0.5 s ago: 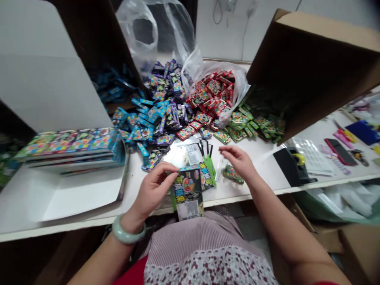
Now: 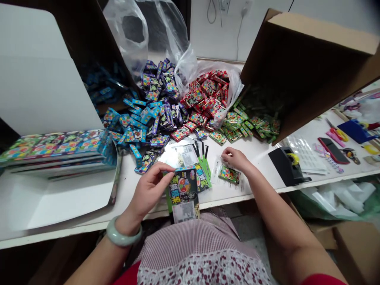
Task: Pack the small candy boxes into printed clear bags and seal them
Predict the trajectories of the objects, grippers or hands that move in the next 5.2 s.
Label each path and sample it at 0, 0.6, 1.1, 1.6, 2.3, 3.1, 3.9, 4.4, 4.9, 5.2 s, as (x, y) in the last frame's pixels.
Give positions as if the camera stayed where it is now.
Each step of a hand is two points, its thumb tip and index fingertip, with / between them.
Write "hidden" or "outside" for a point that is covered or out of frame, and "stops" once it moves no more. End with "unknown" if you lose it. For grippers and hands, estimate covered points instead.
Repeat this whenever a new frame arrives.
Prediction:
printed clear bag filled with candy boxes: (184, 195) (154, 210) (149, 208) (79, 207) (83, 165) (85, 138) stops
white sheet of round stickers: (230, 173) (230, 173) (230, 173) (230, 173) (230, 173) (235, 160) (225, 161) (221, 174) (223, 176) (221, 177)
left hand: (172, 174)/(173, 173) (176, 175)/(176, 173) (180, 175)/(176, 173) (125, 197)/(125, 182) unknown
right hand: (223, 155)/(224, 157) (181, 169)/(186, 170) (181, 170)/(186, 169) (186, 169)/(185, 169) (246, 169)/(245, 167) (253, 155)/(254, 148) (242, 159)/(239, 155) (241, 162)/(242, 165) (235, 171)/(237, 170) (233, 170)/(237, 174)

